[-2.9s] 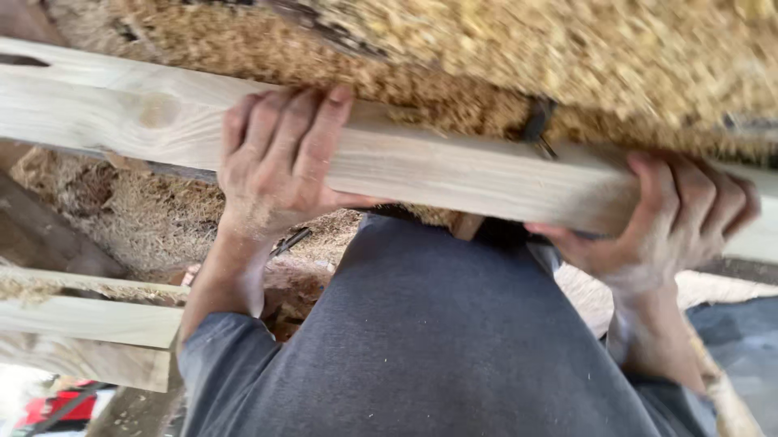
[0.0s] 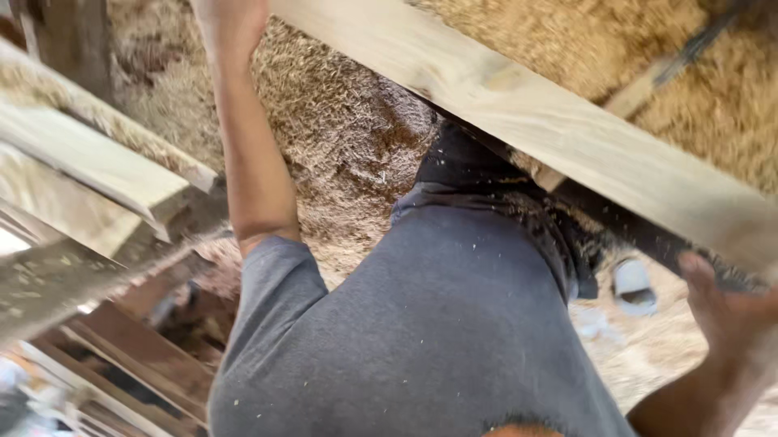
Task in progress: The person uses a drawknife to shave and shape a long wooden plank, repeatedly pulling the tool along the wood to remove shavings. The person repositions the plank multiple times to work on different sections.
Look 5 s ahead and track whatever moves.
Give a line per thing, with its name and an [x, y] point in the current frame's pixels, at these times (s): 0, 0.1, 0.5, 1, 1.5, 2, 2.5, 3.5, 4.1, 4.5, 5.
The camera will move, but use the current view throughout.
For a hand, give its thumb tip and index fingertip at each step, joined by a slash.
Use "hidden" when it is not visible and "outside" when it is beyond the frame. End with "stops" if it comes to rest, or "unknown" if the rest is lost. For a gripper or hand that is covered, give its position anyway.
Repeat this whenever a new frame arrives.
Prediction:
long pale wooden plank with mortise slots: [535, 115] [512, 110] [553, 135] [606, 170] [565, 180] [557, 170] [550, 148] [558, 148] [552, 140] [565, 119] [555, 141]
right hand: [679, 255]/[766, 240] [663, 243]/[748, 227] [640, 230]/[717, 205] [648, 216]/[702, 200] [641, 261]/[681, 236] [618, 266]/[666, 252] [655, 255]/[703, 248] [695, 258]/[715, 257] [702, 256]/[710, 251] [724, 242]/[734, 234] [731, 238]/[729, 233]

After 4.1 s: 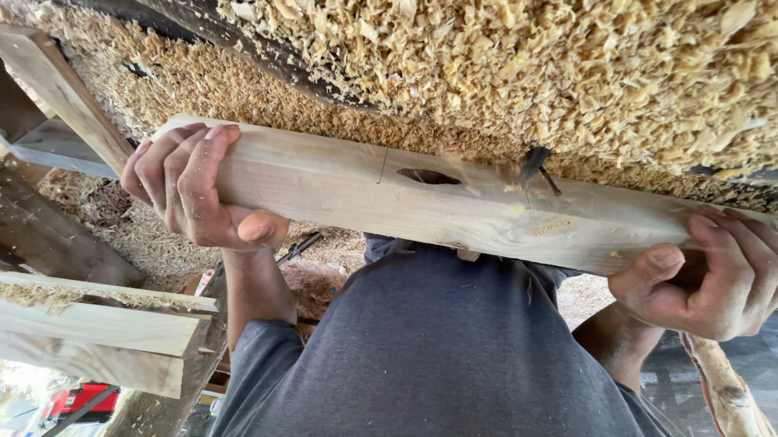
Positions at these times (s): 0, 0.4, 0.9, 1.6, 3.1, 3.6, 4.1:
long pale wooden plank with mortise slots: [462, 206] [467, 180] [468, 202] [471, 219] [484, 221] [477, 224] [480, 206]
left hand: [249, 233]/[227, 130] [246, 215]/[221, 110] [256, 217]/[239, 130] [252, 256]/[232, 158] [259, 261]/[244, 165] [258, 266]/[235, 162] [252, 251]/[220, 142]
right hand: [687, 248]/[707, 221] [710, 228]/[735, 194] [720, 220]/[728, 196] [725, 257]/[731, 225] [770, 257]/[768, 220] unknown

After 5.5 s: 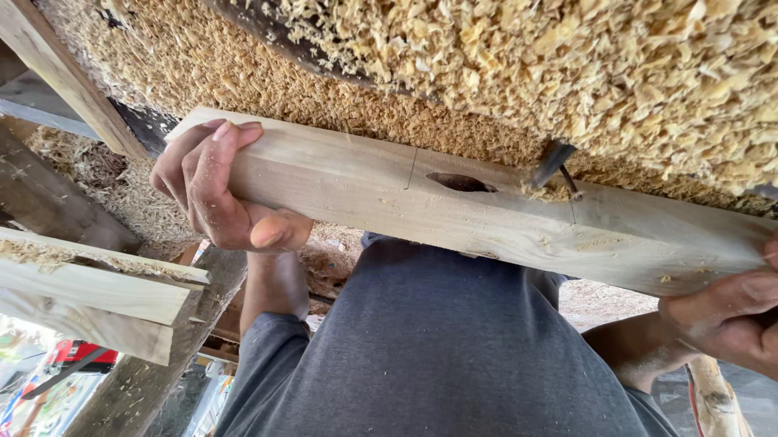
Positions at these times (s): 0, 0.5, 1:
long pale wooden plank with mortise slots: [492, 216] [485, 222] [493, 172]
left hand: [263, 246]/[234, 133] [249, 250]/[221, 135] [252, 222]/[230, 116]

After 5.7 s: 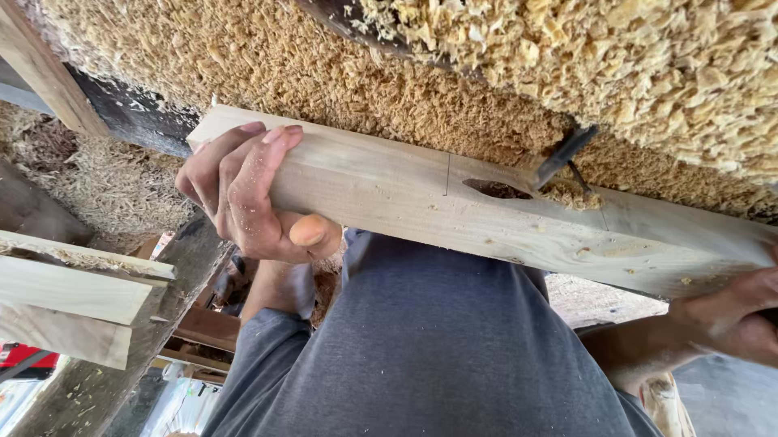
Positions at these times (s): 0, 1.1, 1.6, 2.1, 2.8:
long pale wooden plank with mortise slots: [517, 222] [514, 193] [515, 221] [526, 218] [546, 177]
left hand: [310, 234]/[288, 134] [295, 222]/[272, 107] [317, 239]/[298, 143] [311, 261]/[290, 140] [330, 216]/[298, 111]
right hand: outside/[763, 271] [770, 265]/[734, 261] outside/[748, 275] outside/[762, 289] outside/[756, 243]

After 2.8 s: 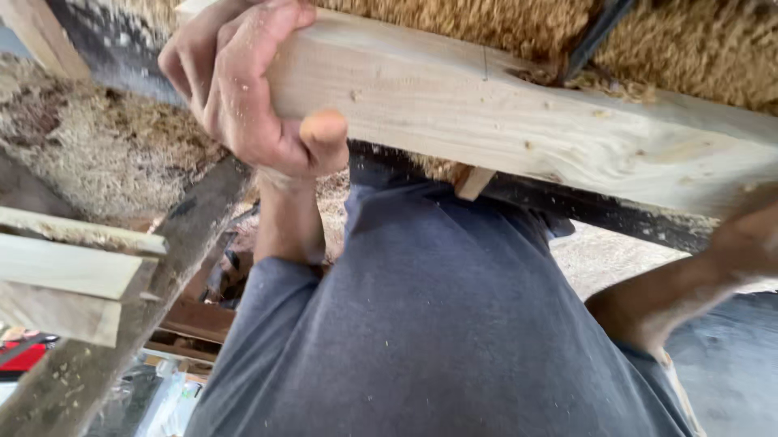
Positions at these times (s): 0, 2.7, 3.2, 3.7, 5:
long pale wooden plank with mortise slots: [553, 131] [550, 166] [555, 158] [566, 130] [533, 138]
left hand: [331, 154]/[293, 46] [324, 184]/[309, 91] [322, 187]/[306, 77] [391, 155]/[333, 10] [393, 105]/[372, 36]

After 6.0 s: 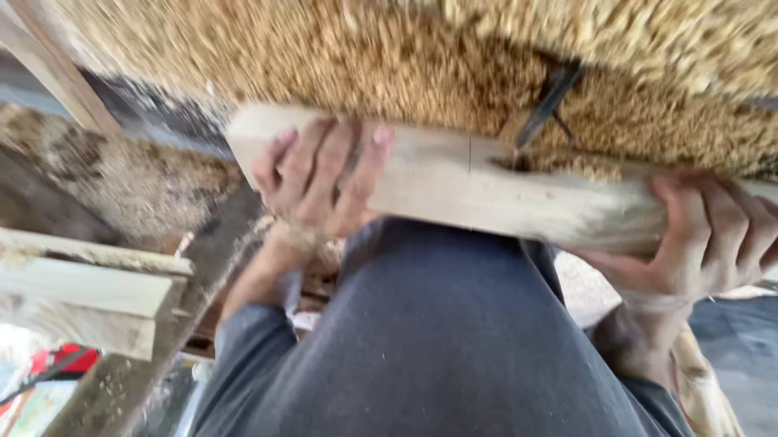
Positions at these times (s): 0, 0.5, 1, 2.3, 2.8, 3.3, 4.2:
long pale wooden plank with mortise slots: [535, 198] [530, 204] [528, 190] [538, 209] [530, 173] [546, 211] [540, 205]
left hand: [400, 170]/[376, 121] [396, 186]/[385, 139] [379, 152]/[375, 125] [379, 163]/[391, 137] [412, 179]/[385, 110] [415, 184]/[403, 147] [403, 171]/[399, 140]
right hand: [561, 223]/[663, 178] [554, 233]/[666, 201] [564, 217]/[675, 178] [561, 236]/[675, 194] [571, 210]/[672, 168] [566, 231]/[676, 198] [580, 231]/[684, 187]

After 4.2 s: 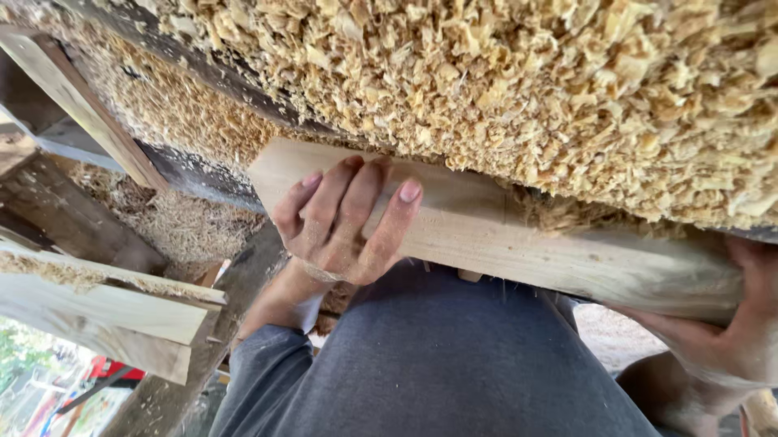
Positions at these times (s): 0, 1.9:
long pale wooden plank with mortise slots: [559, 252] [568, 236]
left hand: [415, 217]/[407, 192] [451, 212]/[419, 163]

